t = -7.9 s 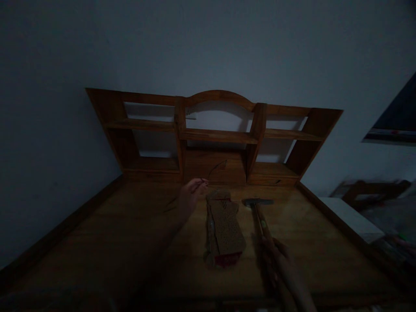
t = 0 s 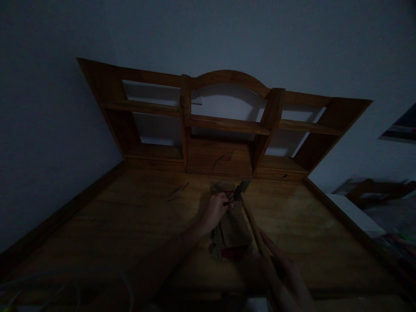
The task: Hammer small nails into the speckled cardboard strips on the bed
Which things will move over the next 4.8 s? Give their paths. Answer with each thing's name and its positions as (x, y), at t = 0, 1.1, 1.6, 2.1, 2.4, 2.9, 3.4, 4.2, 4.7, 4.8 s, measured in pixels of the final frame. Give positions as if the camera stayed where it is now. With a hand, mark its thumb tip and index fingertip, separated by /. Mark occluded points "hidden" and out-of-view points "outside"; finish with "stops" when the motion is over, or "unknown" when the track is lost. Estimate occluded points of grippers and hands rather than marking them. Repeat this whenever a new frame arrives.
wooden-handled hammer: (253, 224) (251, 226) (260, 222) (267, 218) (286, 218) (287, 224) stops
left hand: (231, 205)/(234, 207) (231, 205)/(234, 207) (231, 205)/(235, 206) (231, 205)/(233, 204) (225, 193)/(227, 192) (235, 200)/(246, 199) (235, 199)/(237, 197) (240, 198)/(242, 197) (239, 191)/(246, 192) (238, 191)/(246, 192)

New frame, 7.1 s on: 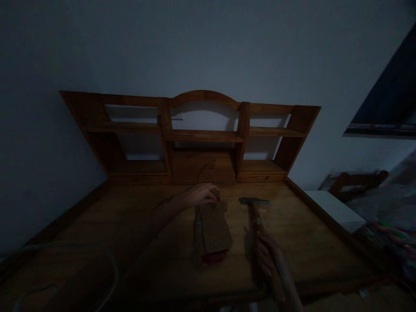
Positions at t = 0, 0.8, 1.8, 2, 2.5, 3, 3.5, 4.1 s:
wooden-handled hammer: (258, 223) (258, 224) (259, 224) (259, 224) (259, 224) (258, 224) (256, 224) (265, 183)
left hand: (216, 204)/(218, 205) (217, 199)/(218, 202) (215, 195)/(220, 197) (216, 197)/(219, 199) (216, 197)/(218, 201) (211, 192)/(217, 193) (189, 196)/(193, 194) (184, 197)/(190, 195)

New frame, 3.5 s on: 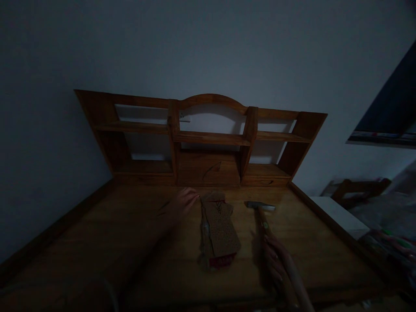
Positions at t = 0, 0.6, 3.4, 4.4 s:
wooden-handled hammer: (265, 228) (274, 186) hidden (273, 178)
small metal nail: hidden (192, 197) (186, 194) (223, 213)
left hand: (197, 198)/(201, 196) (192, 198)/(197, 197) (185, 194)/(186, 191) (223, 213)/(223, 211)
right hand: (268, 240)/(272, 250) (262, 203)/(266, 209) unknown

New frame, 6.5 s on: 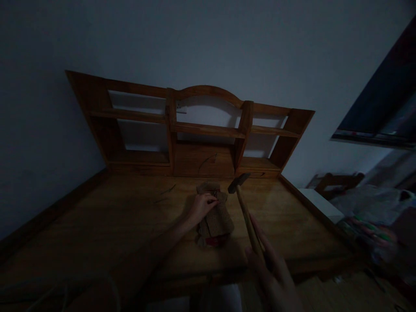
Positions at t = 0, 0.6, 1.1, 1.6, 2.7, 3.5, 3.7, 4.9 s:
wooden-handled hammer: (247, 217) (233, 220) (247, 213) (284, 195) (248, 202) stops
right hand: (255, 249)/(256, 223) (239, 246)/(240, 221) (246, 248)/(244, 232) (299, 212)/(299, 219) (258, 208)/(266, 214) stops

